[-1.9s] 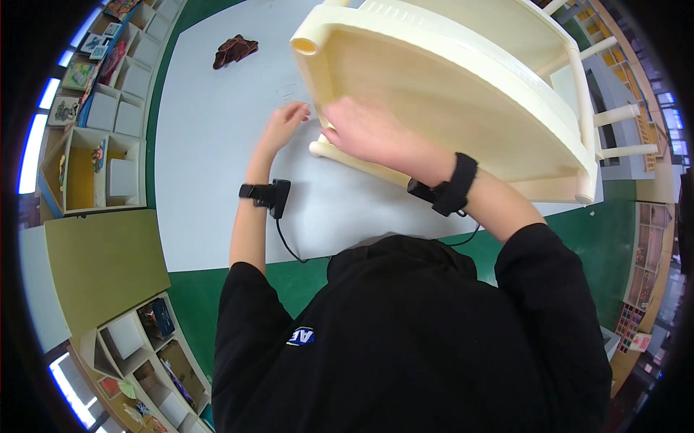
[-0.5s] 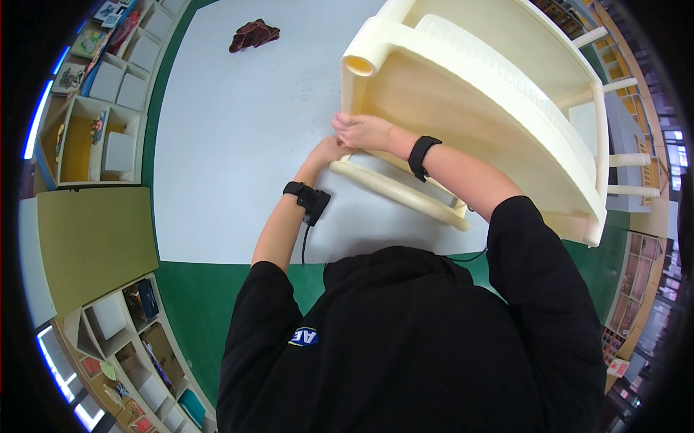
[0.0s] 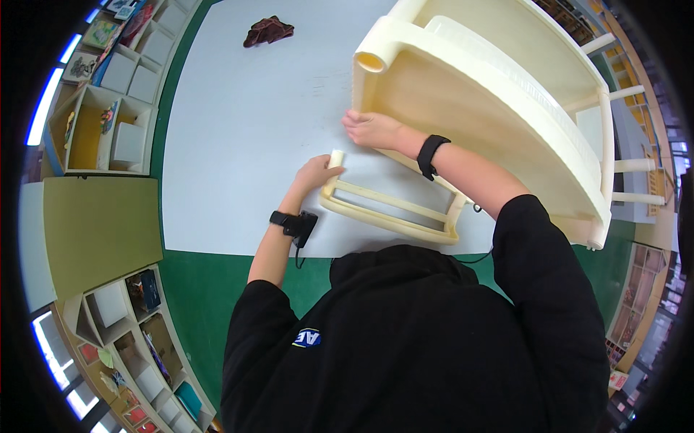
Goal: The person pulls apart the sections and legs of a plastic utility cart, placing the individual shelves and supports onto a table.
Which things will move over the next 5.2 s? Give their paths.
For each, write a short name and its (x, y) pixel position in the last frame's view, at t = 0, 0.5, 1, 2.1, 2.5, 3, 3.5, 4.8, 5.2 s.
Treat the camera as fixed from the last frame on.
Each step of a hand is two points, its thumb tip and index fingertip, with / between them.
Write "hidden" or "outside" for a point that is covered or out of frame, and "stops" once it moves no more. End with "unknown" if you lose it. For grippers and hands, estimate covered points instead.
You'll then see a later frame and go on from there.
cream plastic cart handle: (388, 213) (315, 198) (297, 193) (238, 143) (235, 139) stops
cream cart top tray with drawer: (483, 130) (478, 135) (478, 135) (478, 135) (478, 135) (478, 135) (459, 125) (457, 125) (452, 124)
cream cart shelf with four legs: (515, 43) (515, 43) (515, 43) (515, 43) (515, 43) (515, 43) (515, 43) (532, 16) (523, 11)
left hand: (343, 171)/(331, 170) (259, 151)/(256, 144) (266, 176)/(272, 151) (233, 121)/(232, 135) (225, 120)/(227, 134) (225, 118)/(226, 120) (368, 79)/(358, 23) (385, 75)/(368, 28) (386, 74)/(366, 27)
right hand: (362, 126)/(363, 124) (356, 192)/(359, 179) (359, 218)/(355, 208) (428, 219)/(423, 196) (463, 225)/(463, 205) (472, 225)/(472, 203) (619, 144)/(619, 116) (389, 49)/(394, 44) (391, 51)/(391, 41)

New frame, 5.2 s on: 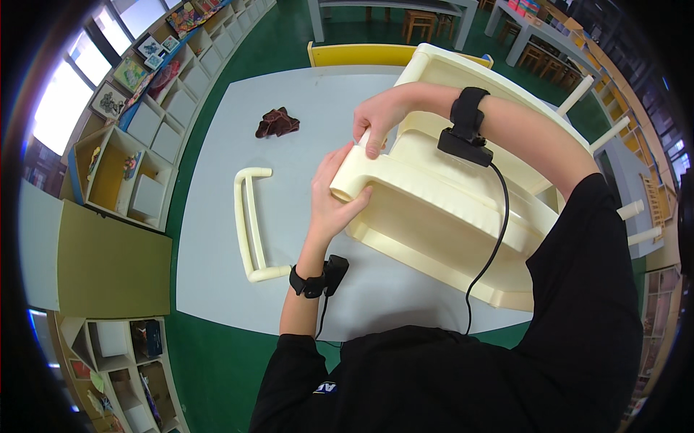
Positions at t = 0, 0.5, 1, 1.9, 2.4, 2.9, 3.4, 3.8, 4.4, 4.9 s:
cream cart top tray with drawer: (439, 216) (439, 219) (450, 218) (420, 212) (398, 200) (442, 221) (418, 233) (364, 211) (426, 229) (436, 224)
cream cart shelf with four legs: (493, 97) (492, 99) (481, 126) (503, 138) (521, 146) (512, 146) (518, 177) (515, 162) (516, 155) (512, 140)
left hand: (368, 188)/(351, 144) (367, 191)/(350, 147) (370, 209)/(357, 177) (336, 198)/(326, 189) (514, 315)/(531, 292) (551, 308)/(566, 291) (500, 337)/(516, 314) (418, 284)/(416, 249) (345, 203)/(324, 182) (346, 203)/(348, 187)
right hand: (373, 164)/(375, 151) (373, 161)/(382, 143) (372, 147)/(358, 117) (585, 362)/(596, 331) (513, 291)/(514, 264) (474, 284)/(475, 265) (453, 303)/(460, 281) (456, 303)/(457, 278) (494, 315)/(499, 293) (478, 318)/(490, 306)

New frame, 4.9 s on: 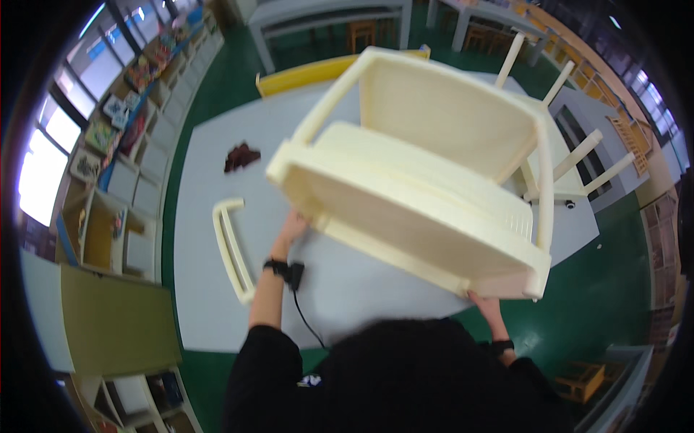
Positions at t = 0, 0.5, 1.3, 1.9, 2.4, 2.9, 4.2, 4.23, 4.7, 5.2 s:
cream cart top tray with drawer: (407, 216) (406, 234) (459, 196) (477, 202) (492, 207) (492, 198) (492, 197) (492, 197) (493, 196) (498, 203)
cream cart shelf with four legs: (445, 114) (391, 118) (346, 146) (338, 161) (338, 158) (335, 148) (334, 150) (334, 150) (333, 149) (321, 129)
left hand: (312, 215)/(311, 200) (306, 274)/(304, 258) (392, 287)/(386, 283) (421, 278)/(424, 262) (427, 281)/(418, 267) (426, 282)/(416, 268) (423, 283)/(416, 266) (423, 283)/(416, 266) (424, 285)/(417, 267) (397, 264)/(389, 247)
right hand: (469, 294)/(478, 279) (480, 264)/(484, 256) (446, 304)/(433, 270) unknown

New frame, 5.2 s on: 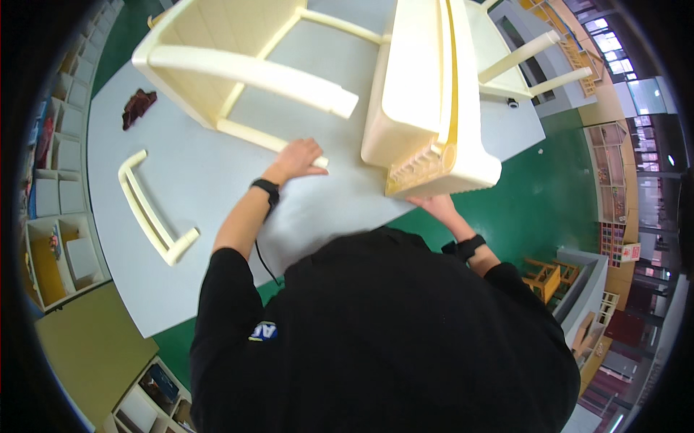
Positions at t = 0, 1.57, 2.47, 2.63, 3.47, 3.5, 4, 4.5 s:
cream cart top tray with drawer: (434, 97) (410, 92) (407, 100) (404, 101) (402, 112) (402, 111) (426, 112) (426, 125)
cream cart shelf with four legs: (217, 45) outside outside stops
left hand: (325, 176)/(313, 158) (209, 46)/(201, 47) (215, 34)/(195, 23) (207, 37)/(188, 27) (402, 87)/(372, 24) (425, 105)/(391, 42) (452, 104)/(411, 87) (429, 132)/(396, 112)
right hand: (407, 199)/(414, 178) (445, 203)/(444, 194) (445, 214)/(440, 205) (443, 214)/(437, 205) (440, 217)/(437, 207) (439, 217)/(437, 207) (440, 219)/(437, 209) (446, 234)/(441, 225)

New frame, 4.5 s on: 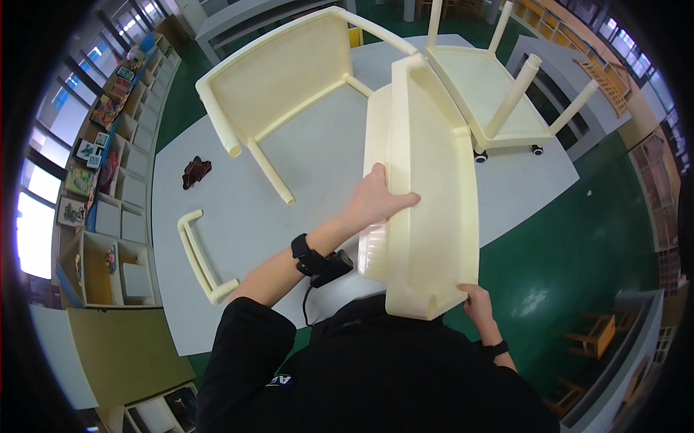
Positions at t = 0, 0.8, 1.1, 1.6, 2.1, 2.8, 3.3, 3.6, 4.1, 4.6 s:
cream cart top tray with drawer: (428, 189) (419, 231) (398, 261) (357, 295) (355, 272) (353, 242) (347, 236) (344, 237) (352, 231) (350, 228)
left hand: (414, 198)/(388, 183) (395, 265)/(370, 251) (371, 304)/(354, 294) (358, 347)/(344, 345) (383, 318)/(390, 312) (410, 264)/(425, 269) (349, 322)/(360, 309) (242, 335)/(242, 326) (235, 293)/(225, 289) (229, 287)/(223, 287)
right hand: (467, 297)/(460, 287) (487, 320)/(478, 314) (497, 295)/(492, 294) (462, 248)/(461, 250) (446, 189)/(441, 185) (442, 247)/(435, 260) (399, 252)/(411, 233) (405, 230)/(409, 222) (409, 211)/(412, 215) (409, 212)/(415, 216)

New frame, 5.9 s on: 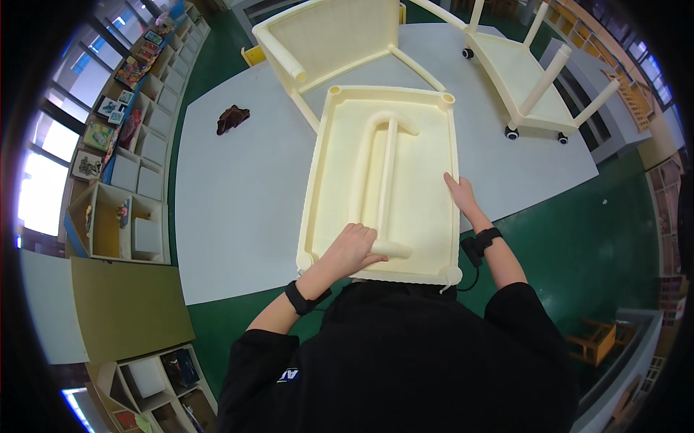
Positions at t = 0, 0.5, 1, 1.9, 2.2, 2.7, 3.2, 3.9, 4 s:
cream plastic cart handle: (375, 182) (366, 183) (365, 192) (384, 209) (384, 210) (359, 231) (296, 255) (229, 209) (226, 204)
cream cart top tray with drawer: (382, 184) (382, 185) (381, 183) (383, 184) (379, 189) (351, 201) (286, 228) (233, 189) (229, 185)
left hand: (386, 260)/(370, 243) (401, 260)/(380, 250) (411, 262)/(393, 247) (320, 229)/(316, 208) (312, 245)/(316, 216) (306, 289)/(294, 255) (267, 321)/(251, 291) (197, 258)/(197, 238) (196, 252)/(196, 235)
right hand: (445, 174)/(443, 181) (445, 174)/(443, 180) (445, 174)/(444, 180) (440, 176)/(437, 176) (438, 176)/(434, 173) (409, 174)/(407, 170) (327, 189)/(329, 188) (273, 162)/(285, 163) (265, 159)/(279, 159)

